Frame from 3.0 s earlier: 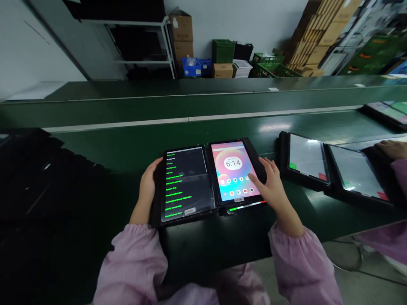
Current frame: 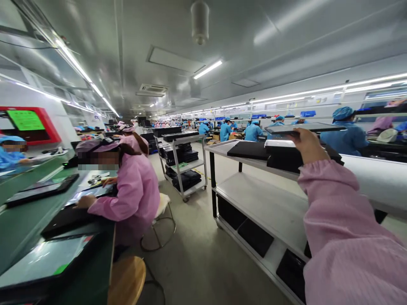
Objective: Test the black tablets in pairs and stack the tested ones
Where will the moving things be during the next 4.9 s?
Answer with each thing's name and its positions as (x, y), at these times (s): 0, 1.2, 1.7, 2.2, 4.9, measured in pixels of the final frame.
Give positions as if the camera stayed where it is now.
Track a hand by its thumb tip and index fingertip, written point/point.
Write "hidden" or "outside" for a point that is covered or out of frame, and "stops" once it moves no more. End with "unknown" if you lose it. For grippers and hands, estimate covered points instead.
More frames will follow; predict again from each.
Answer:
black tablet: (304, 128) (286, 139) hidden hidden hidden
right hand: (293, 112)/(293, 112) (239, 147)/(242, 143) unknown

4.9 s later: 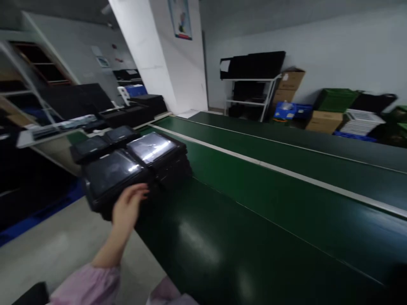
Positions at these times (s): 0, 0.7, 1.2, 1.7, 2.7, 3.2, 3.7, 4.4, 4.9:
pair of black tablets on a tray: (135, 159) (135, 159) (137, 168) (201, 253) (227, 256) (225, 248) (240, 242) (237, 251) (236, 249)

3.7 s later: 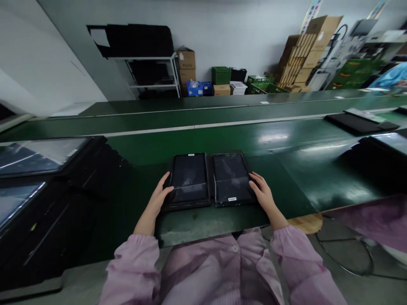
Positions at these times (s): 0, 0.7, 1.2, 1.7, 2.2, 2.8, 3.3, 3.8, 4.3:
pair of black tablets on a tray: (210, 179) (211, 182) (209, 178) (212, 168) stops
left hand: (170, 183)/(170, 169) (180, 197)/(168, 184) (168, 185)/(162, 177) (181, 189)/(167, 170) (181, 173)/(165, 167) (182, 183)/(164, 168) (179, 182)/(164, 170) (180, 180)/(161, 170) (182, 178)/(164, 169)
right hand: (246, 179)/(247, 174) (246, 186)/(240, 185) (249, 177)/(248, 163) (246, 177)/(239, 182) (243, 167)/(235, 170) (240, 174)/(238, 184) (239, 175)/(233, 180) (233, 178)/(226, 180) (236, 173)/(229, 174)

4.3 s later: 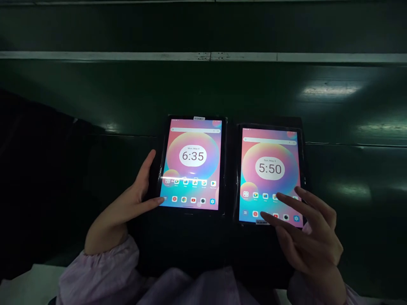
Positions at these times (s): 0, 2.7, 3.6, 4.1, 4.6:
right hand: (280, 217)/(263, 215) (298, 178)/(280, 172) (297, 173)/(281, 166) (218, 167)/(211, 159) (212, 161)/(206, 153)

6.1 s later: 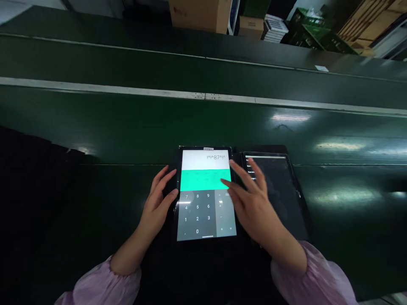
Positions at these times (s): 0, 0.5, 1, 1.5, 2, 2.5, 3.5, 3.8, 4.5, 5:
left hand: (176, 185)/(175, 171) (178, 164)/(179, 154) (182, 162)/(178, 151) (173, 165)/(178, 157) (174, 170)/(178, 156) (179, 166)/(177, 154) (182, 162)/(179, 150) (179, 162)/(179, 151) (178, 160)/(178, 151) (187, 172)/(178, 149)
right hand: (232, 187)/(219, 179) (288, 179)/(276, 168) (298, 176)/(287, 179) (289, 193)/(273, 186) (266, 203)/(255, 206) (274, 183)/(268, 174) (279, 182)/(271, 172) (270, 180)/(263, 170) (283, 183)/(271, 180) (292, 184)/(279, 178)

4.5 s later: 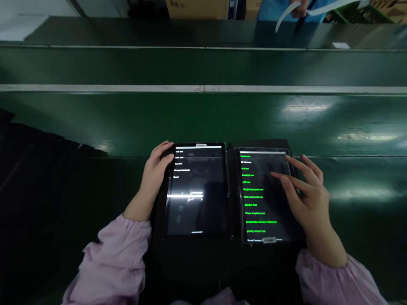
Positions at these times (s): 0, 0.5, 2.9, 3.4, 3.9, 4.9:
pair of black tablets on a tray: (232, 192) (231, 192) outside (115, 215) (220, 211) (219, 215)
pair of black tablets on a tray: hidden hidden outside (115, 215) (220, 211) (219, 215)
left hand: (172, 153)/(172, 144) (179, 165)/(173, 143) outside unknown
right hand: (282, 176)/(269, 173) (292, 177)/(278, 171) unknown

